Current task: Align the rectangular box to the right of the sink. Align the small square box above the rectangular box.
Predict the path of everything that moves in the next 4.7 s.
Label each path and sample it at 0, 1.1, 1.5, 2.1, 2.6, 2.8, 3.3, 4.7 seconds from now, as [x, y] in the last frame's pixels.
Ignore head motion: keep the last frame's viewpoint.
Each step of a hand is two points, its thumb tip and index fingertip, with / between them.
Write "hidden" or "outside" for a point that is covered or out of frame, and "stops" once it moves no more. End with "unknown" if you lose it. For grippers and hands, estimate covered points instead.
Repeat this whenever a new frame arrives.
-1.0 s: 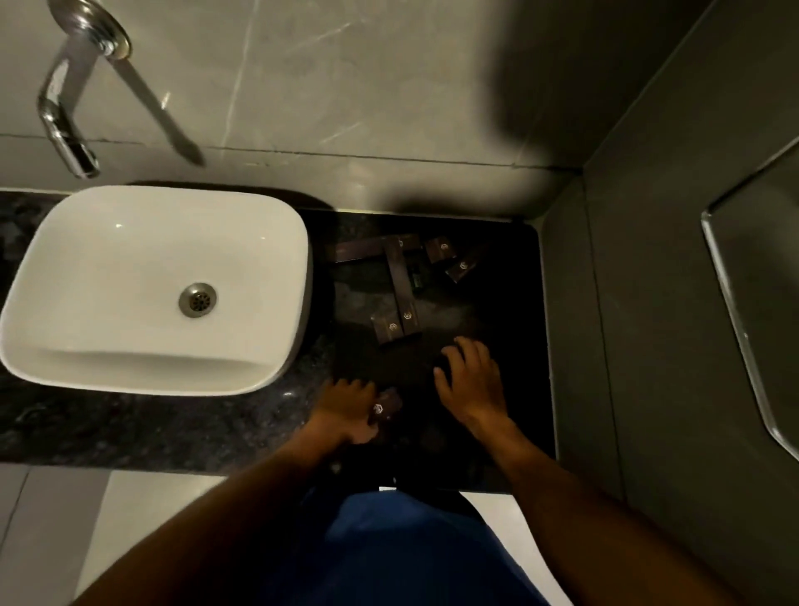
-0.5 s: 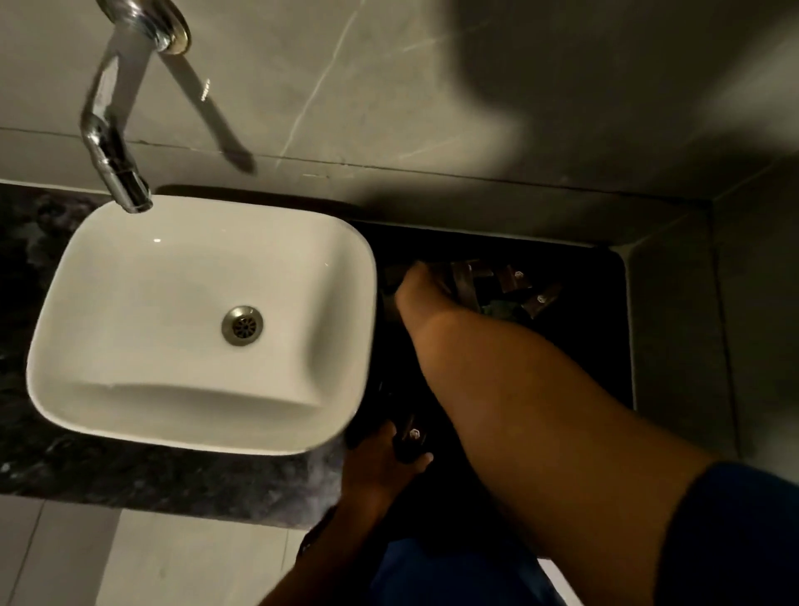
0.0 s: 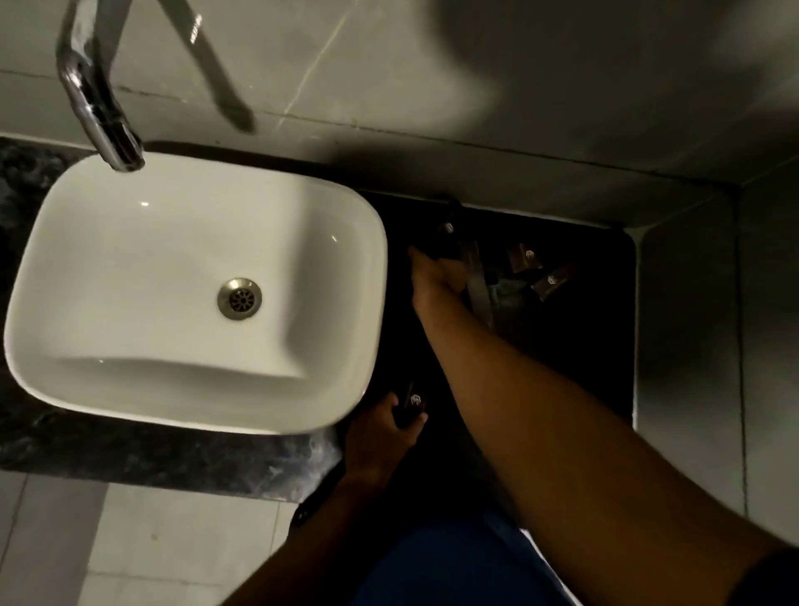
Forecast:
long dark brown box: [404, 431] [421, 440] [424, 439] stops
long dark brown box: [446, 256] [457, 439] stops
long dark brown box: [479, 292] [479, 292] [479, 292] [473, 288] [554, 447] [572, 451] [586, 447] [595, 456]
long dark brown box: [558, 277] [558, 277] [558, 277] [558, 277] [558, 277] [558, 277] [557, 281] [552, 449]
left hand: [426, 414]/[401, 406] [421, 425]/[412, 409] [426, 422]/[405, 398] [426, 411]/[404, 393] [444, 426]/[427, 408] [466, 418]/[451, 399] [574, 291]/[570, 265] [552, 502]/[558, 433]
right hand: [406, 246]/[420, 261] [436, 461]/[467, 422] [455, 443]/[490, 420] [468, 311]/[491, 294] [572, 456]/[558, 431] [587, 453]/[589, 413] [572, 443]/[598, 426] [578, 448]/[596, 430]

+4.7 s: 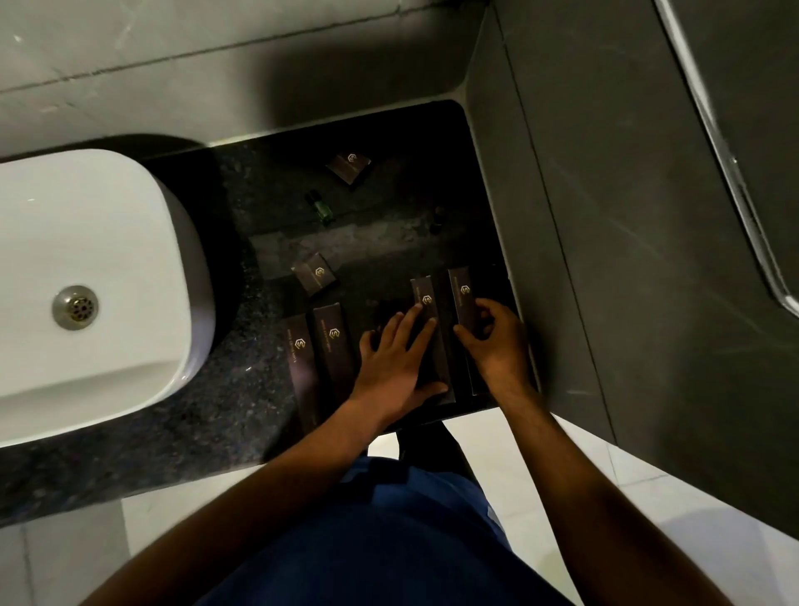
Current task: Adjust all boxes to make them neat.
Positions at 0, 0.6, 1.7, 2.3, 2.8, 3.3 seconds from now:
small square brown box: [315, 274] [315, 274] [317, 274] [279, 253] stops
small square brown box: [348, 165] [348, 165] [346, 164] [330, 248] stops
left hand: [443, 386]/[431, 320] [336, 184]/[272, 175] [318, 279]/[296, 241] [291, 251]/[263, 240] [293, 303]/[262, 285] [306, 329]/[280, 308]
right hand: [456, 327]/[472, 304] [424, 223]/[438, 197] [351, 181]/[363, 153] [335, 272]/[323, 231] [331, 288]/[339, 250] [323, 327]/[347, 288]

